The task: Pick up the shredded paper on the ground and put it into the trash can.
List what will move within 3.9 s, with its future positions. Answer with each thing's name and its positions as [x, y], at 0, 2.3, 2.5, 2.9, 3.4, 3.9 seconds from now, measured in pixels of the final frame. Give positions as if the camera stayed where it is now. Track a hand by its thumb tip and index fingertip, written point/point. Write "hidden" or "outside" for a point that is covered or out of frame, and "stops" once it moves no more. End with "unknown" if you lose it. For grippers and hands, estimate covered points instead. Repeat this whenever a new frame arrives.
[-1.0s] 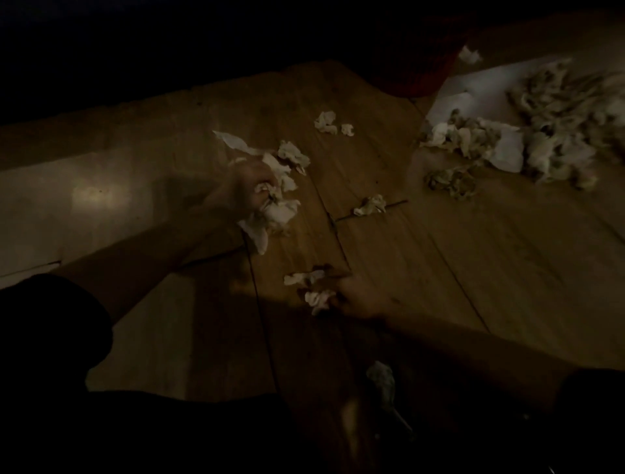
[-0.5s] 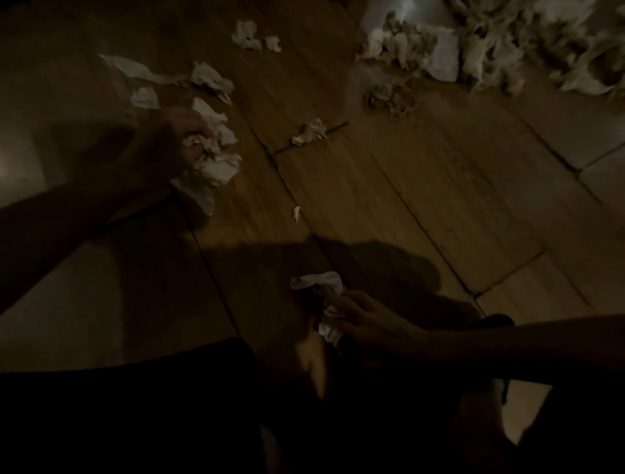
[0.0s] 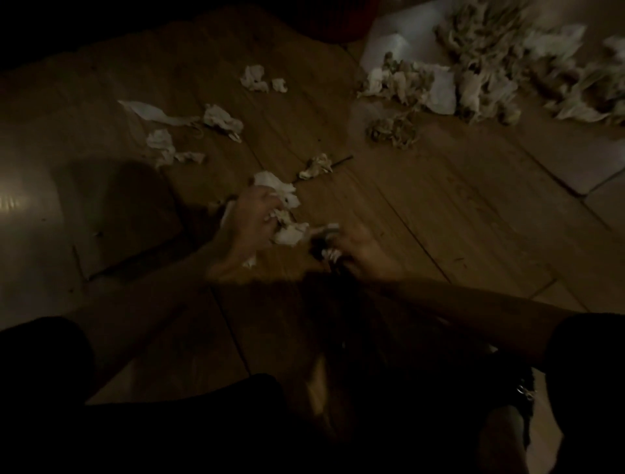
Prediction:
crumpled white tissue bunch: [275, 213] hidden [174, 163] outside outside outside
small wad of tissue scraps: [330, 244] [206, 146] [217, 140] outside outside outside
right hand: [330, 243]/[323, 231] [215, 168]/[197, 156] [227, 153]/[209, 148] outside outside outside

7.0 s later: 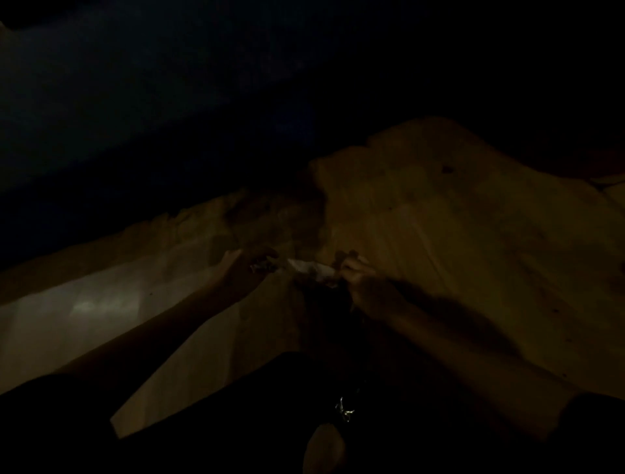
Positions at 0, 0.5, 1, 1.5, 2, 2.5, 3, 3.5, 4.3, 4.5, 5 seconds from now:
long white tissue strip: hidden [611, 258] outside hidden hidden hidden hidden hidden hidden hidden hidden

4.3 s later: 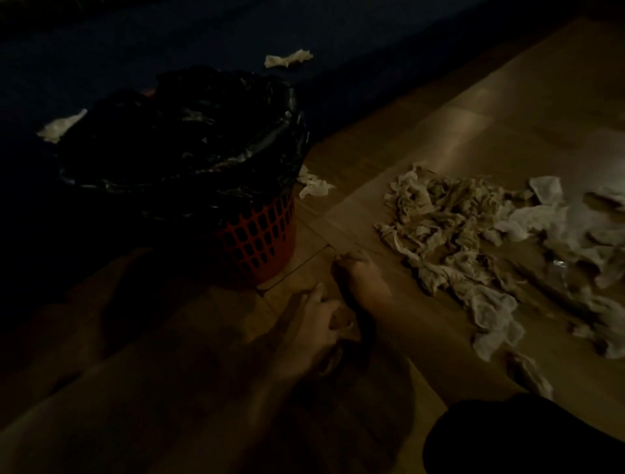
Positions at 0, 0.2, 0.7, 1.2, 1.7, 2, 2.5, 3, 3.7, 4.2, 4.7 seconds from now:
clump of white and brown shredded paper: [596, 288] [596, 288] [596, 288] [596, 288] [596, 288] [596, 288] outside [592, 337] outside [512, 275] [441, 208]
left hand: [349, 326]/[344, 305] [334, 304]/[340, 301] [307, 327]/[309, 315] [345, 354]/[351, 350] [470, 275]/[470, 271] [459, 276]/[459, 258] [490, 259]/[496, 254] [561, 297]/outside [484, 274]/[487, 270] [451, 337]/[452, 308] [415, 201]/[414, 195]
right hand: [338, 267]/[339, 277] [361, 272]/[357, 281] [331, 339]/[324, 336] [413, 345]/[399, 337] [533, 363]/[529, 358] [489, 307]/[510, 287] [618, 307]/[618, 297] [620, 354]/[614, 351] outside [522, 297]/[510, 286] [487, 221]/[477, 216]

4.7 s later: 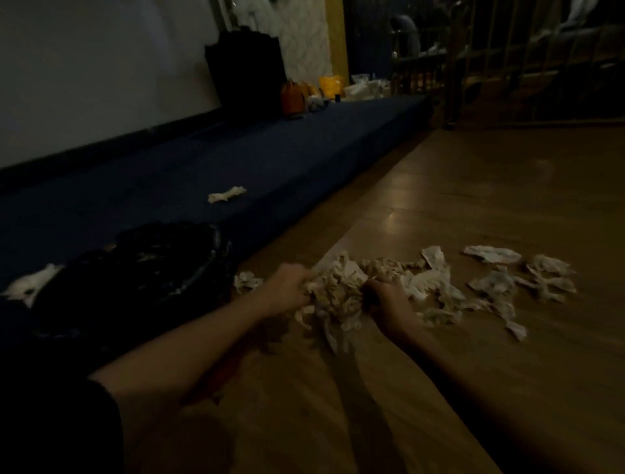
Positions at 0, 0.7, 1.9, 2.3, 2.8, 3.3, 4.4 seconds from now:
clump of white and brown shredded paper: [337, 295] [138, 255] hidden hidden hidden hidden hidden
large heap of brownish shredded paper: [405, 281] [405, 281] [405, 281] [405, 281] [405, 281] [362, 282] [451, 284]
crumpled cream tissue wad: [29, 284] [29, 284] [25, 281] [39, 225] [140, 306] hidden hidden
left hand: [312, 295]/[313, 291] [122, 262]/[128, 255] [39, 281]/[30, 289] [51, 223]/[56, 218] [173, 241]/[178, 242] [330, 262]/[335, 249] [422, 287]/[428, 273]
right hand: [368, 298]/[361, 296] [151, 243]/[155, 248] [48, 295]/[49, 296] [86, 227]/[82, 223] [197, 233]/[190, 233] [386, 272]/[385, 254] [487, 275]/[480, 267]

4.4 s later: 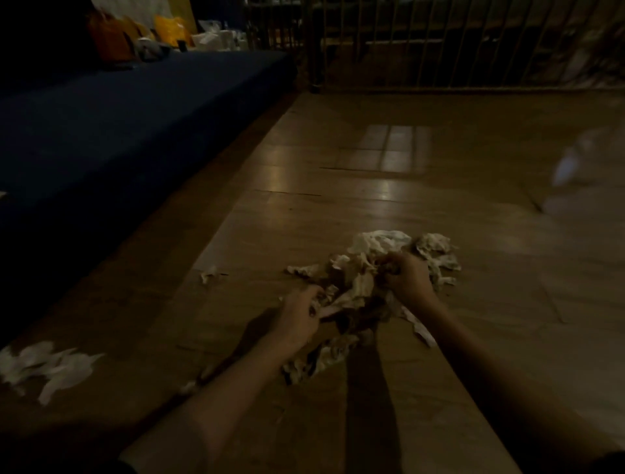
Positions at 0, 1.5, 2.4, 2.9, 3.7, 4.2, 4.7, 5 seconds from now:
handful of small paper scraps: hidden hidden [227, 382] [250, 384] [240, 327] [277, 385] [283, 325] [308, 270]
left hand: [320, 309]/[323, 286] outside [200, 379]/[230, 316] [224, 415]/[261, 383] [234, 328]/[243, 312] [285, 383]/[284, 381] [282, 322]/[288, 325] [310, 286]/[304, 260]
right hand: [389, 278]/[380, 268] outside [296, 307]/[289, 297] [375, 392]/[369, 372] [283, 372]/[284, 373] [313, 336]/[313, 341] [331, 281]/[331, 267] [332, 291]/[328, 283]

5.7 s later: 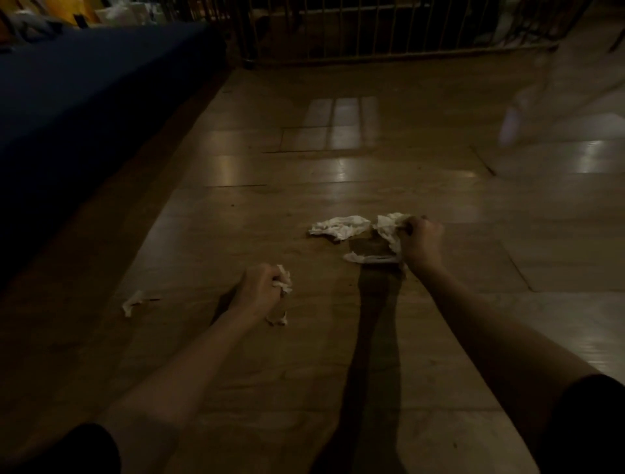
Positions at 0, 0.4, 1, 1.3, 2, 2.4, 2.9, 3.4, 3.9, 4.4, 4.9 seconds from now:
bunch of white and beige tissue shreds: [386, 233] [365, 246] [327, 259] [315, 244] [221, 256] [241, 278] [224, 290] outside outside outside hidden
handful of small paper scraps: [282, 281] [280, 281] [259, 300] [232, 278] [128, 287] [147, 313] [99, 361] hidden hidden hidden hidden
left hand: [277, 286]/[288, 283] [278, 288]/[286, 284] [254, 305]/[266, 306] [225, 283]/[236, 280] [133, 292]/[135, 287] [143, 330]/[147, 324] [97, 372]/[112, 360] unknown
right hand: [404, 231]/[401, 230] [377, 264]/[372, 257] [341, 279]/[339, 282] [319, 242]/[319, 224] [235, 260]/[233, 256] [254, 285]/[249, 269] [211, 314]/[211, 312] outside unknown

